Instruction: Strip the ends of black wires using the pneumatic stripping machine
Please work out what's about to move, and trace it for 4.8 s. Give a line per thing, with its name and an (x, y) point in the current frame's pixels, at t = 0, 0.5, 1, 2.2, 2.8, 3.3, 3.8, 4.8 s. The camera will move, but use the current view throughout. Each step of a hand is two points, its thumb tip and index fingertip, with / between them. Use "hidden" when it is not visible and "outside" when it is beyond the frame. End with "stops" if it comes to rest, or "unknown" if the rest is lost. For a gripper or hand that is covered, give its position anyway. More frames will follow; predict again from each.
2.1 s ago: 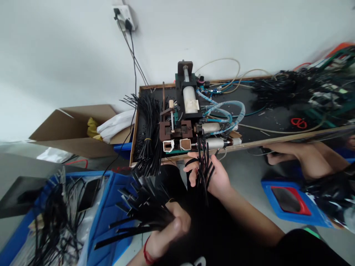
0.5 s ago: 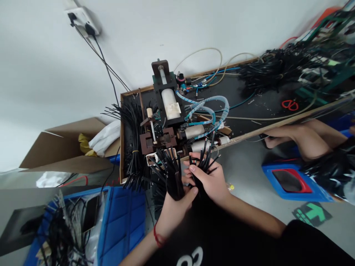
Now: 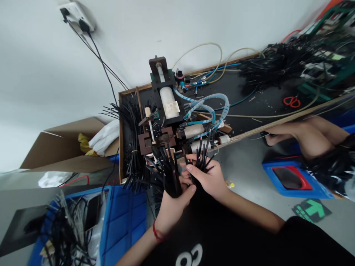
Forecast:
large bundle of black wires: (170, 177) (155, 180) (126, 189) (127, 190) (119, 194) (123, 192) (123, 195) (122, 196)
small bundle of black wires: (201, 164) (207, 174) (191, 181) hidden hidden hidden hidden hidden
single black wire: hidden (181, 178) (156, 180) (164, 179) (161, 174) stops
left hand: (194, 185)/(190, 185) (184, 189)/(183, 189) (160, 182)/(159, 184) (155, 184)/(155, 192) (151, 187)/(149, 196) (152, 186)/(151, 193) (152, 188)/(151, 196) (152, 189)/(151, 198)
right hand: (187, 164)/(184, 157) (209, 163)/(205, 165) (223, 169)/(221, 171) (162, 177)/(162, 183) (159, 172)/(159, 177) stops

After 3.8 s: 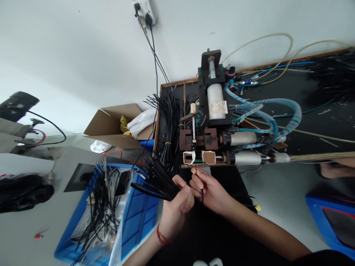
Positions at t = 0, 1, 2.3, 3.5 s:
large bundle of black wires: (161, 182) (160, 182) (183, 182) (155, 180)
left hand: (188, 184)/(184, 192) (189, 186)/(185, 194) (204, 190)/(200, 204) (174, 178)/(182, 189)
right hand: (195, 170)/(192, 174) (196, 170)/(193, 173) (196, 185)/(195, 187) (195, 172)/(193, 176)

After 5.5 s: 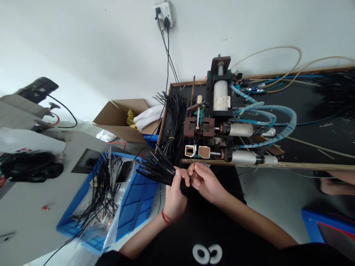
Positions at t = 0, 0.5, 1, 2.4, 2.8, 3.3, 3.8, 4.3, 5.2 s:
large bundle of black wires: (161, 168) (143, 188) (168, 180) (162, 168) (161, 168) (170, 171) (172, 172) (175, 172) (158, 172)
single black wire: (194, 166) (204, 170) hidden hidden hidden hidden hidden hidden hidden
single black wire: hidden hidden hidden (196, 163) (196, 163) (187, 168) hidden hidden hidden
single black wire: hidden hidden hidden hidden hidden hidden hidden (189, 168) (196, 169)
left hand: (178, 169)/(183, 181) (164, 183)/(172, 189) (185, 183)/(189, 200) (178, 168)/(179, 183) (177, 168)/(180, 184) (183, 172)/(184, 189) (186, 174)/(185, 192) (190, 174)/(187, 190) (176, 168)/(178, 180)
right hand: (194, 165)/(190, 174) (202, 176)/(197, 179) (202, 175)/(202, 171) (196, 161)/(195, 170) (196, 161)/(194, 169) (187, 168)/(187, 179) (190, 174)/(191, 175) (192, 175)/(187, 178) (193, 173)/(187, 185)

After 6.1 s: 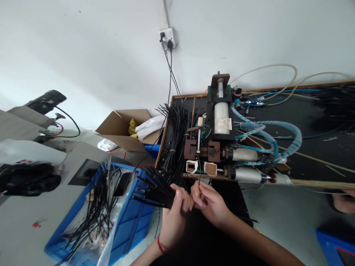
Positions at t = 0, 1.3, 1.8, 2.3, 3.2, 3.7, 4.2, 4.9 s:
large bundle of black wires: (158, 191) (159, 190) (167, 188) (174, 190) (176, 188) (179, 187) (181, 190) (174, 189)
left hand: (178, 188)/(182, 202) (180, 188)/(183, 202) (186, 191)/(186, 203) (192, 192)/(191, 203) (195, 195)/(194, 206) (199, 194)/(196, 205) (203, 197)/(199, 201) (193, 193)/(198, 195)
right hand: (199, 186)/(198, 198) (196, 183)/(196, 194) (197, 186)/(196, 202) (194, 193)/(197, 200) (202, 194)/(201, 206) (199, 196)/(194, 196) (194, 192)/(197, 197) (204, 190)/(206, 198)

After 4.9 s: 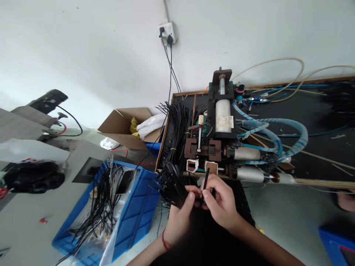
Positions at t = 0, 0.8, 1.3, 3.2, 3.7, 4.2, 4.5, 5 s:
large bundle of black wires: (174, 188) (168, 189) (171, 189) hidden (160, 200) (165, 195) (168, 192) (176, 193)
single black wire: (205, 185) (197, 192) (196, 190) (205, 181) (198, 179) (196, 178) (198, 178) hidden
left hand: (193, 192)/(199, 195) (187, 189)/(191, 198) (190, 189)/(194, 198) unknown
right hand: (204, 189)/(206, 197) (198, 193)/(200, 206) (197, 191)/(200, 204) (204, 182)/(200, 189) (198, 181)/(195, 188) (197, 180)/(195, 188) (197, 181)/(195, 190) (206, 192)/(208, 197)

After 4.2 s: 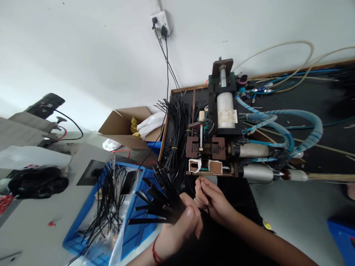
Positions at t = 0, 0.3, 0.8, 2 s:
large bundle of black wires: (167, 199) (170, 196) (179, 196) (198, 199)
right hand: (200, 180)/(199, 188) (201, 181)/(199, 191) (210, 191)/(213, 196) (212, 195)/(221, 211)

